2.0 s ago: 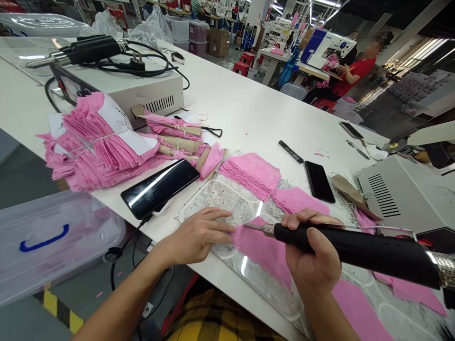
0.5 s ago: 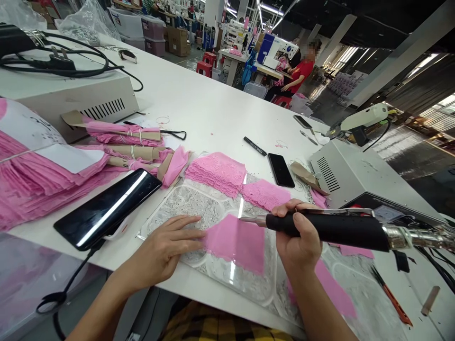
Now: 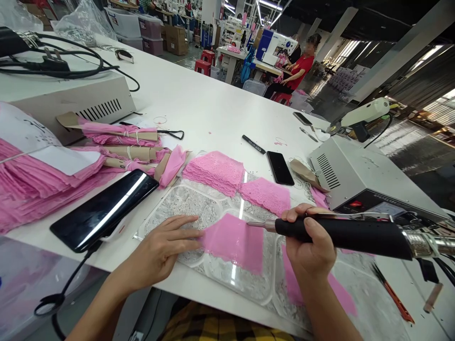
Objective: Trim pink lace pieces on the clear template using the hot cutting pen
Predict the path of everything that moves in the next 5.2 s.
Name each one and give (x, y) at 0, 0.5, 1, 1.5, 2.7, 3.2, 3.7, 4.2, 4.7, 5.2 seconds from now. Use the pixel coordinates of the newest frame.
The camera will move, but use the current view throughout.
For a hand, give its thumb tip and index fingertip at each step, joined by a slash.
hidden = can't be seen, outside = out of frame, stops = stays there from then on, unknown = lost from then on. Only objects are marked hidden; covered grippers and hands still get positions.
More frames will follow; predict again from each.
black hot cutting pen: (341, 234) (362, 237) (367, 242) (381, 249) (398, 277) (393, 276) (436, 287) (438, 284) (430, 283) (426, 279)
left hand: (178, 242)/(204, 248) (178, 239)/(205, 245) (182, 240)/(206, 245) (182, 240)/(206, 245) (185, 239)/(207, 245) (186, 239)/(207, 244) (240, 282)/(269, 282) (291, 312)/(310, 308) (286, 314)/(305, 308) (285, 314)/(301, 308)
right hand: (305, 219)/(310, 215) (322, 221)/(327, 217) (326, 226)/(332, 222) (338, 233)/(339, 228) (350, 261)/(350, 251) (348, 261)/(348, 253) (383, 263)/(384, 254) (380, 260)/(384, 253) (378, 261)/(381, 252) (372, 259)/(378, 253)

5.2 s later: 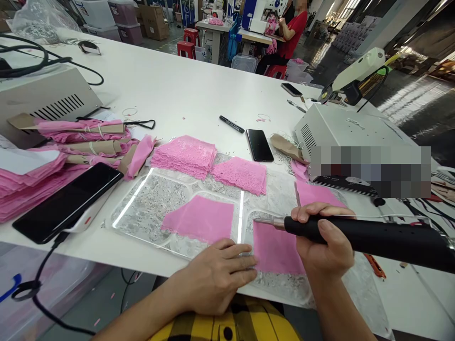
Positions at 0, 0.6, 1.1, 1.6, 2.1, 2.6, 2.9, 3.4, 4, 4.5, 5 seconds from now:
black hot cutting pen: (363, 236) (364, 243) (373, 252) (377, 262) (395, 259) (404, 259) (444, 272) (438, 268) outside (429, 270) (428, 266)
left hand: (243, 282)/(259, 275) (243, 282)/(260, 277) (240, 282)/(260, 279) (240, 280)/(261, 278) (238, 281)/(260, 278) (237, 280)/(261, 277) (239, 278)/(264, 278) (240, 277)/(264, 276) (262, 246)/(271, 234) stops
right hand: (319, 223)/(324, 216) (330, 234)/(330, 225) (340, 244)/(336, 232) (336, 252)/(335, 242) (348, 238)/(353, 231) (351, 235)/(359, 229) (383, 244)/(391, 238) (376, 242)/(385, 236) (390, 250)/(398, 244) (379, 248)/(384, 240) (368, 240)/(376, 237)

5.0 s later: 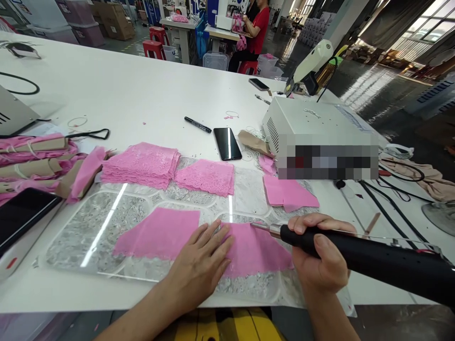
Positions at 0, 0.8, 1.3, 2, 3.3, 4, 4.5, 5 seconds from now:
black hot cutting pen: (363, 255) (382, 255) (410, 275) (433, 296) outside (428, 313) (379, 318) (313, 325)
pink lace piece: (252, 250) (252, 250) (252, 250) (252, 250) (252, 250) (254, 243) (243, 255) (179, 223)
left hand: (228, 255)/(236, 240) (225, 253)/(235, 238) (225, 253)/(234, 237) (225, 253)/(235, 238) (225, 254)/(236, 237) (265, 285)/(264, 279) (266, 237)/(265, 230) (136, 242)/(140, 240)
right hand: (315, 235)/(322, 230) (334, 234)/(342, 229) (356, 251)/(361, 243) (381, 272)/(385, 263) (407, 290)/(407, 279) (427, 304)/(428, 294) unknown

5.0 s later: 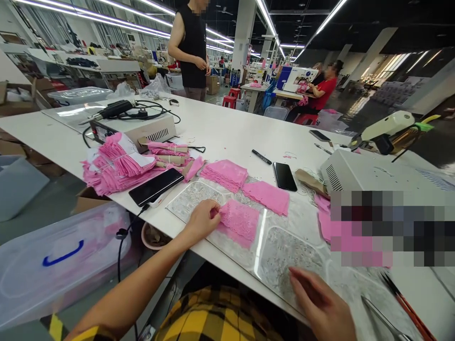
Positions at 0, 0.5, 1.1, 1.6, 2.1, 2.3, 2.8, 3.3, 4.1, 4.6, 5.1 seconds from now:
pink lace piece: (237, 230) (237, 230) (237, 230) (237, 230) (232, 224) (232, 222) (230, 152) (209, 154) (219, 153) (219, 169) (222, 171)
pink lace piece: (239, 218) (236, 216) (235, 217) (235, 215) (232, 222) (232, 220) (230, 150) (209, 152) (218, 150) (219, 167) (222, 169)
left hand: (217, 214)/(219, 214) (216, 210)/(217, 211) (215, 211)/(216, 213) (213, 211)/(213, 215) (205, 222)/(210, 221) (205, 214)/(207, 220) (219, 149)/(219, 147) (212, 145)/(211, 141) (212, 128)/(213, 131) (215, 140)/(217, 144) (214, 145)/(216, 148)
right hand: (284, 273)/(281, 267) (253, 237)/(248, 238) (244, 236)/(246, 235) (249, 234)/(243, 235) (249, 245)/(242, 242) (251, 232)/(250, 241) (252, 152)/(253, 157) (232, 164)/(233, 160) (226, 160)/(229, 152) (216, 167)/(220, 157) (234, 172)/(237, 178)

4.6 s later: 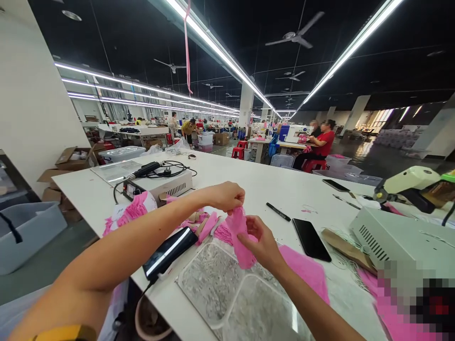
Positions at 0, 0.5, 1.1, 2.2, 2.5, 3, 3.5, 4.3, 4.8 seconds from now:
pink lace piece: hidden hidden hidden (299, 263) (301, 265) (299, 263) (302, 266) (307, 268) (297, 270)
left hand: (235, 205)/(238, 210) (233, 208)/(235, 212) (233, 220)/(233, 214) (280, 266)/(277, 259) (279, 268)/(274, 263) (280, 267)/(276, 264) (291, 268)/(286, 262) (296, 274)/(289, 264) (263, 254)/(269, 254)
right hand: (237, 234)/(239, 221) (256, 240)/(259, 246) (255, 241)/(251, 242) (304, 279)/(301, 283) (301, 282)/(299, 289) (303, 279)/(299, 286) (310, 274)/(316, 289) (312, 275)/(319, 290) (324, 298)/(322, 307)

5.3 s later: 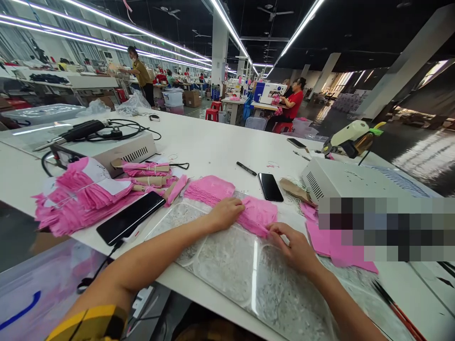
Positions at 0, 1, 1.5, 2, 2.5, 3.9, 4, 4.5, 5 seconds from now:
pink lace piece: (257, 216) (278, 248) (243, 283) (246, 264) (255, 267) (252, 259) (252, 259) (253, 267) (244, 270)
left hand: (240, 213)/(244, 211) (258, 251)/(254, 257) (220, 281)/(221, 280) (218, 259)/(219, 257) (242, 268)/(243, 257) (230, 283)/(242, 283) (230, 284)/(242, 284) (229, 279)/(236, 278) (228, 228)/(232, 227)
right hand: (273, 231)/(271, 236) (302, 254)/(300, 259) (262, 299)/(256, 306) (260, 269)/(253, 268) (259, 269)/(255, 272) (247, 277)/(250, 287) (248, 276)/(253, 287) (244, 308)/(254, 324) (240, 226)/(241, 224)

